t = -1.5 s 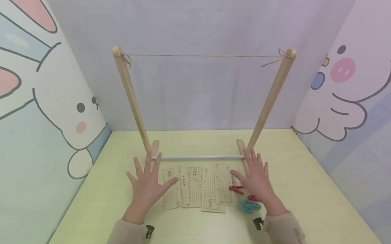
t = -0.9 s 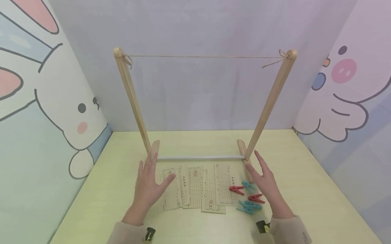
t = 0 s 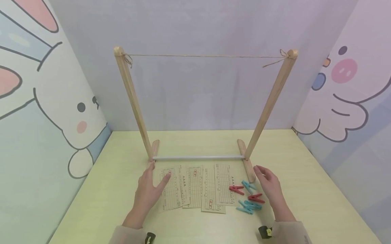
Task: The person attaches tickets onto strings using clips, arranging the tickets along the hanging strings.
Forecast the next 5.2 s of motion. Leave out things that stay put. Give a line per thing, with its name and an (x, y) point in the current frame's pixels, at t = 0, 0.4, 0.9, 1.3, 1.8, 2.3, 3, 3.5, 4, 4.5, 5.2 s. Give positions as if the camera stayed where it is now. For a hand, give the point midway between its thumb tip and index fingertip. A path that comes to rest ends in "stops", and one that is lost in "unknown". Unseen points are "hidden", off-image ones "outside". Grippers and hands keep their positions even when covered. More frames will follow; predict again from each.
left hand: (160, 170) (160, 174) (160, 178) (160, 184) (160, 192) (160, 195) (158, 194) (158, 195) (159, 194) (158, 193) (155, 189)
right hand: (259, 168) (258, 174) (257, 177) (256, 181) (253, 188) (252, 190) (253, 190) (253, 189) (252, 189) (255, 187) (260, 181)

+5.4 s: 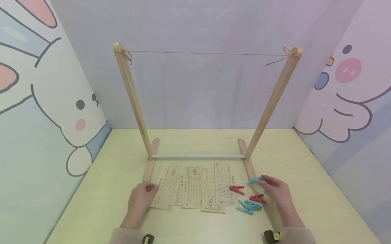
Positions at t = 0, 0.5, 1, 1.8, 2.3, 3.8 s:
yellow paper ticket: (166, 187) (166, 185) (171, 176) (175, 163) (180, 155) (197, 131)
blue clothespin: (256, 180) (256, 177) (256, 171) (262, 161) (266, 153) (274, 127)
left hand: (154, 190) (155, 187) (159, 178) (159, 166) (163, 158) (182, 135)
right hand: (262, 180) (263, 176) (263, 169) (267, 157) (270, 150) (282, 123)

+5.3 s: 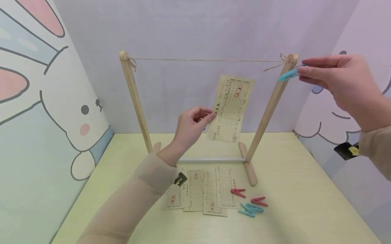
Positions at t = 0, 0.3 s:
right hand: (306, 66) (309, 58)

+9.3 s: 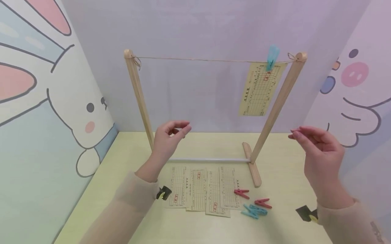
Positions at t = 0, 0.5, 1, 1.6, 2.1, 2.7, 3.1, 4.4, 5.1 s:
red clothespin: (241, 193) (241, 193) (241, 193) (241, 193) (241, 193) (241, 193) (241, 193) (241, 192) (244, 184)
left hand: (190, 126) (181, 138) (175, 150) (171, 166) (171, 175) (171, 181) (172, 183) (170, 187) (170, 190)
right hand: (302, 131) (294, 152) (284, 167) (269, 179) (262, 184) (257, 187) (254, 189) (246, 198) (249, 189)

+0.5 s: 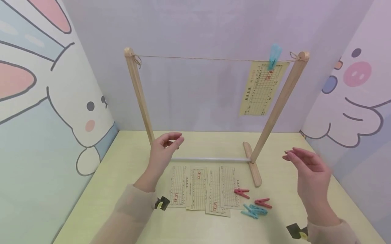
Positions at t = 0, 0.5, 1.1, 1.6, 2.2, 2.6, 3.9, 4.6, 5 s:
red clothespin: (242, 193) (242, 193) (242, 193) (242, 193) (242, 193) (242, 193) (241, 192) (245, 184) (245, 184)
left hand: (182, 138) (175, 150) (171, 165) (171, 174) (171, 180) (172, 182) (170, 186) stops
right hand: (296, 152) (285, 167) (270, 179) (262, 184) (257, 187) (254, 189) (246, 198) (249, 188) (249, 186)

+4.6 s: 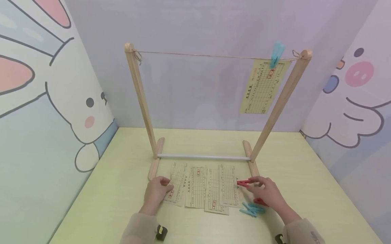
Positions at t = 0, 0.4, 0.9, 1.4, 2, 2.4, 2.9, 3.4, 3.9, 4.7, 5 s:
yellow paper ticket: (177, 184) (178, 184) (179, 185) (177, 176) (184, 161) (188, 154) (196, 145) (202, 136) (210, 128) (222, 108) (228, 99)
red clothespin: (244, 183) (245, 183) (248, 177) (249, 169) (250, 165) (249, 162) (250, 158) (249, 153) (254, 140) (254, 123) (259, 114)
left hand: (169, 187) (168, 186) (168, 184) (168, 177) (172, 162) (176, 155) (184, 148) (190, 139) (198, 128) (210, 110) (215, 102)
right hand: (249, 187) (248, 185) (252, 177) (254, 169) (254, 164) (254, 161) (256, 157) (255, 153) (260, 140) (260, 122) (268, 112)

